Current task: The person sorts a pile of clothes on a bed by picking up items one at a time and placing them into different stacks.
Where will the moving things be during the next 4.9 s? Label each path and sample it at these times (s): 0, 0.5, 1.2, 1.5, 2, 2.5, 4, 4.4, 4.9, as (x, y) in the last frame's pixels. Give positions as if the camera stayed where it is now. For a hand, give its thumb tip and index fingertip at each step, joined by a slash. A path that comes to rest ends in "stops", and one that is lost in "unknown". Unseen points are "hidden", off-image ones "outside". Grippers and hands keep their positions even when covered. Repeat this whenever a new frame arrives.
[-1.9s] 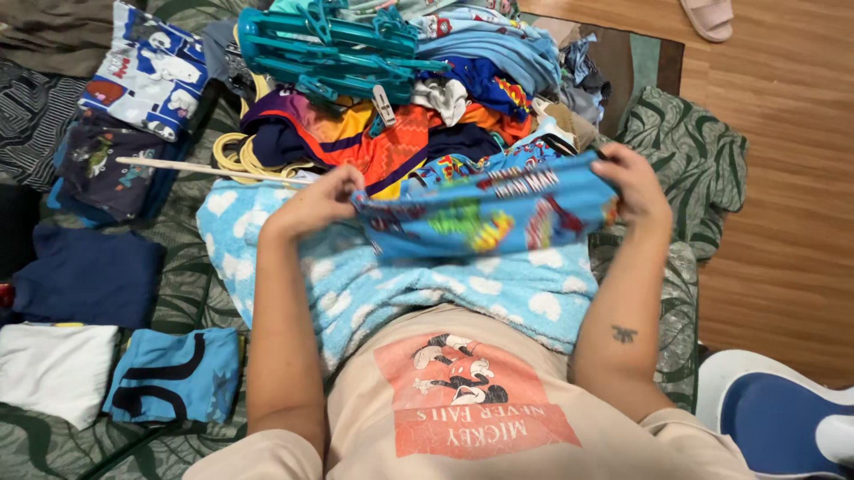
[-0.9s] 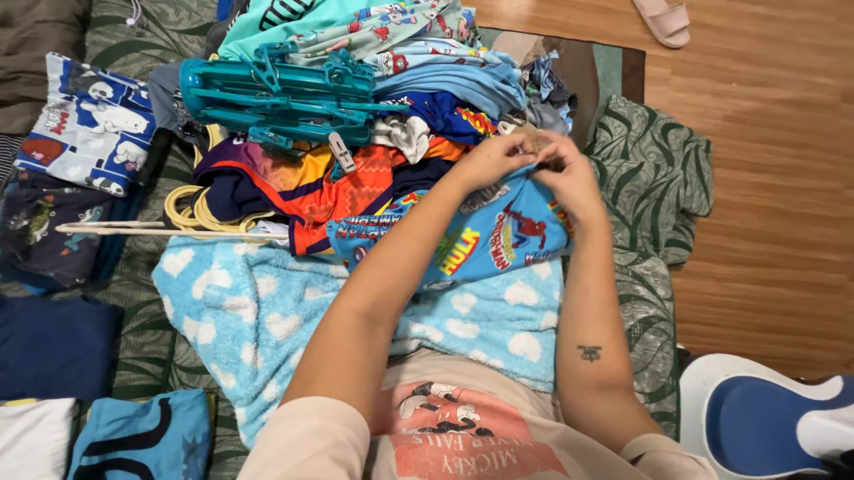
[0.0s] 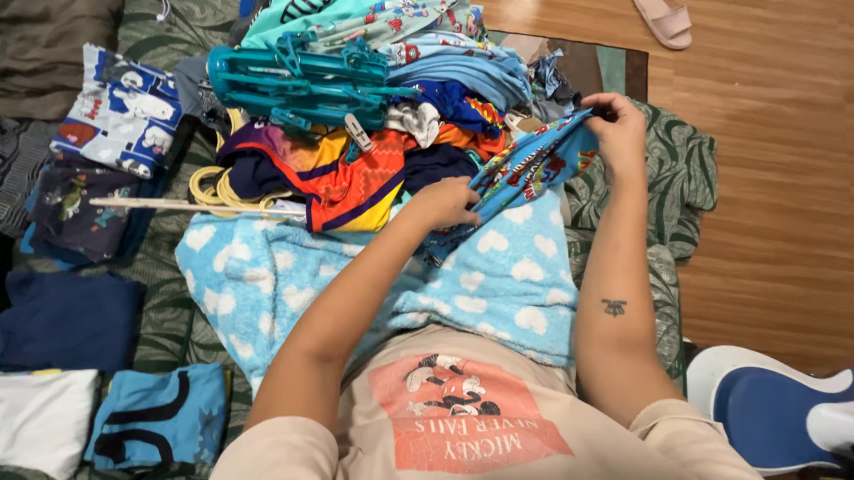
blue superhero-print tank top: (514, 180) (515, 113) (432, 215) (412, 213) (408, 213) (408, 212) (418, 209) (421, 209) (409, 210)
left hand: (478, 224)/(474, 208) (424, 89)/(422, 74) (397, 186)/(391, 188) (535, 174)/(527, 159) (511, 142)/(516, 138) (481, 87)/(492, 97) (527, 99)/(532, 105) (565, 158)/(571, 149) (489, 213)/(497, 198)
right hand: (587, 121)/(586, 104) (623, 96)/(629, 81) (562, 165)/(558, 175) (551, 144)/(550, 151) (525, 149)/(530, 135) (534, 153)/(536, 156) (583, 176)/(581, 176) (592, 178)/(592, 181) (551, 174)/(560, 172)

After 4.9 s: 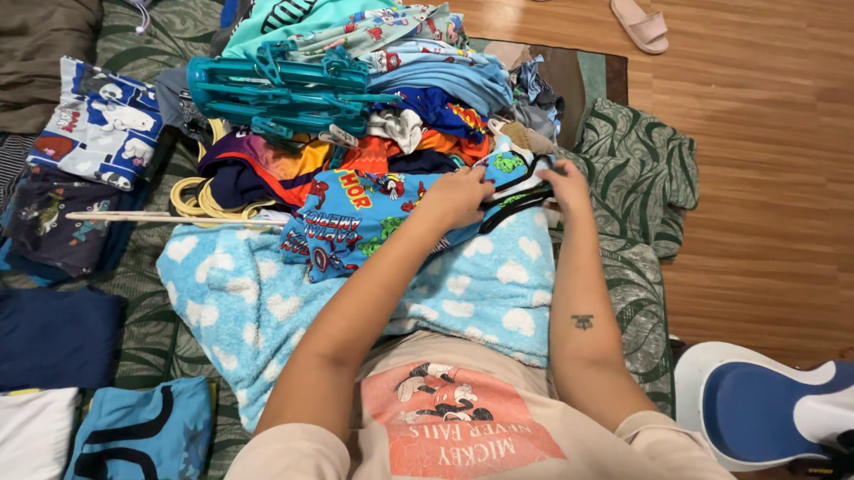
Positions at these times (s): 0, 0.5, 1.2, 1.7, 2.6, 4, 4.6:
blue superhero-print tank top: (400, 213) (419, 213) (457, 194) (453, 172) (551, 55) (556, 89) (573, 84)
left hand: (480, 213)/(487, 198) (519, 200)/(517, 194) (497, 140)/(503, 149) (467, 97)/(472, 108) (520, 4)/(528, 10) (531, 44)/(533, 38) (537, 29)/(543, 23)
right hand: (540, 173)/(549, 170) (575, 175)/(580, 162) (569, 154)/(537, 148) (534, 135)/(515, 123) (647, 32)/(645, 14) (624, 63)/(620, 54) (636, 58)/(638, 48)

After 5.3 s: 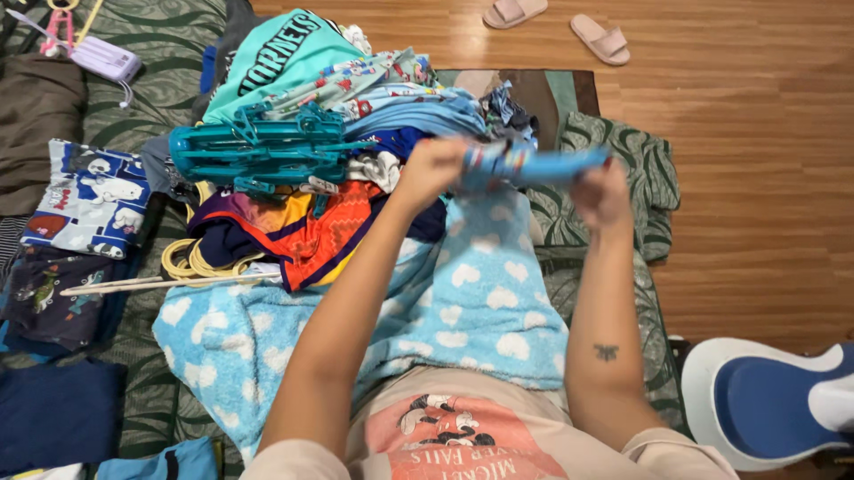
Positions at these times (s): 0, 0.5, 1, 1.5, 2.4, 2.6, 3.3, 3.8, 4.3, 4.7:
blue superhero-print tank top: (527, 167) (500, 258) (498, 218) (487, 217) (482, 219) (478, 219) (445, 219) (235, 256) (71, 224) (99, 185)
left hand: (463, 170)/(476, 156) (455, 317)/(465, 312) (467, 224)/(445, 175) (436, 214)/(436, 224) (472, 214)/(457, 192) (456, 224)/(437, 209) (441, 209)/(449, 202) (223, 291)/(199, 244) (55, 239)/(23, 222) (107, 235)/(74, 220)
right hand: (586, 173)/(579, 156) (575, 304)/(563, 293) (530, 192)/(524, 179) (534, 214)/(529, 213) (494, 205)/(499, 185) (510, 203)/(513, 191) (496, 241)/(467, 281) (312, 231)/(301, 210) (108, 187)/(114, 174) (148, 176)/(148, 154)

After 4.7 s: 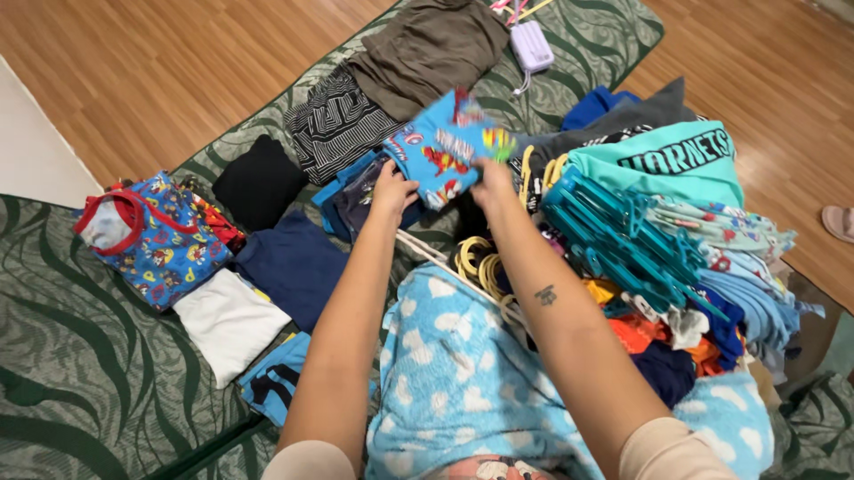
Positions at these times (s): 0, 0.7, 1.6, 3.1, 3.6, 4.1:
blue superhero-print tank top: (447, 147) (433, 159) stops
mint green cartoon-print tank top: (714, 224) (714, 224) (714, 224) (693, 311) (757, 325) (723, 307)
left hand: (416, 181)/(402, 153) (462, 190)/(480, 172) (589, 216)/(578, 204) (705, 241)/(725, 242) (741, 205)/(753, 211) (689, 189)/(696, 198)
right hand: (472, 158)/(482, 140) (487, 185)/(500, 160) (623, 233)/(621, 207) (781, 399)/(795, 382) outside (762, 456)/(771, 437)

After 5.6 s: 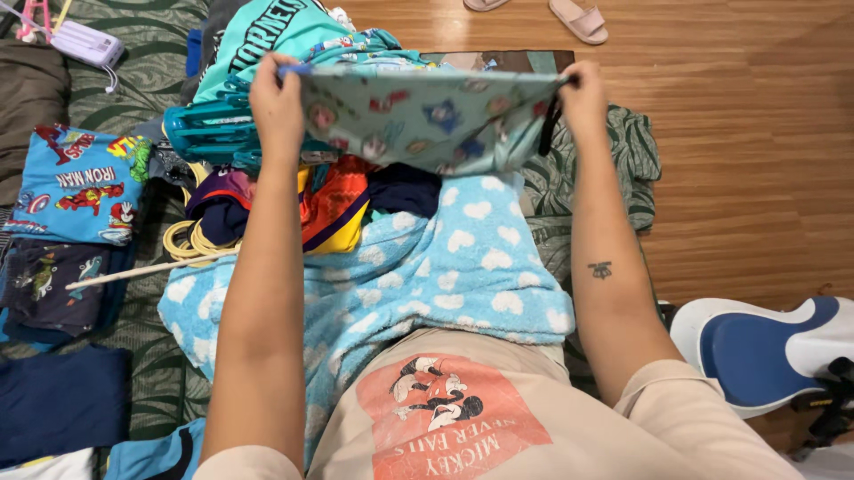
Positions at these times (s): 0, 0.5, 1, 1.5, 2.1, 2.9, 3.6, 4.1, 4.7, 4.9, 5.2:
mint green cartoon-print tank top: (427, 117) (434, 133) (422, 209) (428, 206) (391, 196) (375, 212) (380, 219) (378, 207) (362, 207) stops
left hand: (290, 72)/(294, 72) (293, 103)/(296, 105) (302, 210)/(309, 230) (347, 209)/(333, 195) (242, 153)/(262, 159) (242, 189)/(258, 193) (161, 199)/(192, 193) (241, 205)/(243, 205) (247, 221)/(250, 235) (238, 220)/(243, 231) (236, 241)/(227, 253)
right hand: (562, 87)/(562, 76) (577, 140)/(577, 134) (532, 224)/(532, 238) (523, 186)/(525, 205) (544, 194)/(548, 196) (500, 186)/(504, 199) (586, 143)/(569, 139) (511, 150)/(508, 147) (447, 225)/(441, 213) (457, 209)/(452, 200) (462, 234)/(453, 224)

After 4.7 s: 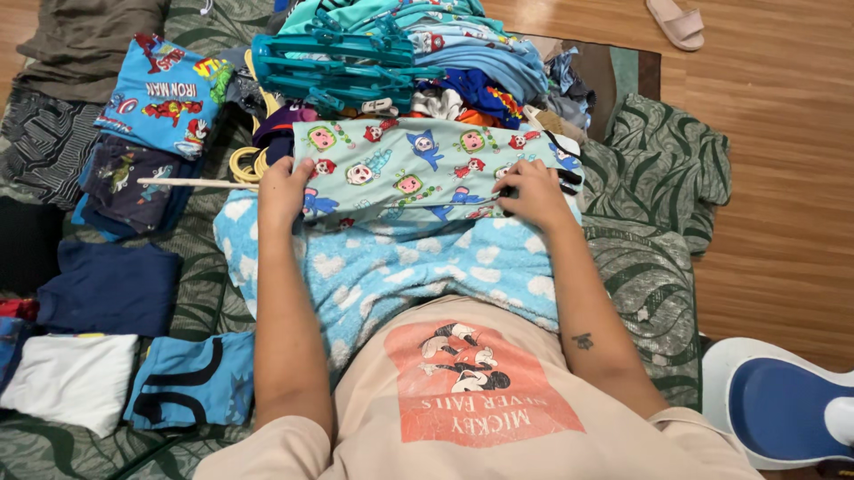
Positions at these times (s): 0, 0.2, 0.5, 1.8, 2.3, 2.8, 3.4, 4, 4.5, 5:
mint green cartoon-print tank top: (420, 171) (416, 171) (418, 177) (457, 201) (499, 135) (597, 32) (535, 173) (555, 209) (532, 187) (529, 186)
left hand: (310, 161)/(309, 176) (302, 158)/(303, 171) (296, 178)/(284, 189) (489, 177)/(484, 170) (493, 30)/(513, 52) outside (487, 200)/(493, 204) (508, 250)/(510, 240) (510, 181)/(489, 144) (495, 192)/(495, 204)
right hand: (502, 206)/(498, 193) (516, 192)/(513, 182) (516, 218)/(510, 207) (550, 175)/(530, 163) (616, 85)/(596, 81) outside (563, 219)/(562, 217) (637, 262)/(620, 240) (561, 174)/(567, 153) (570, 194)/(569, 205)

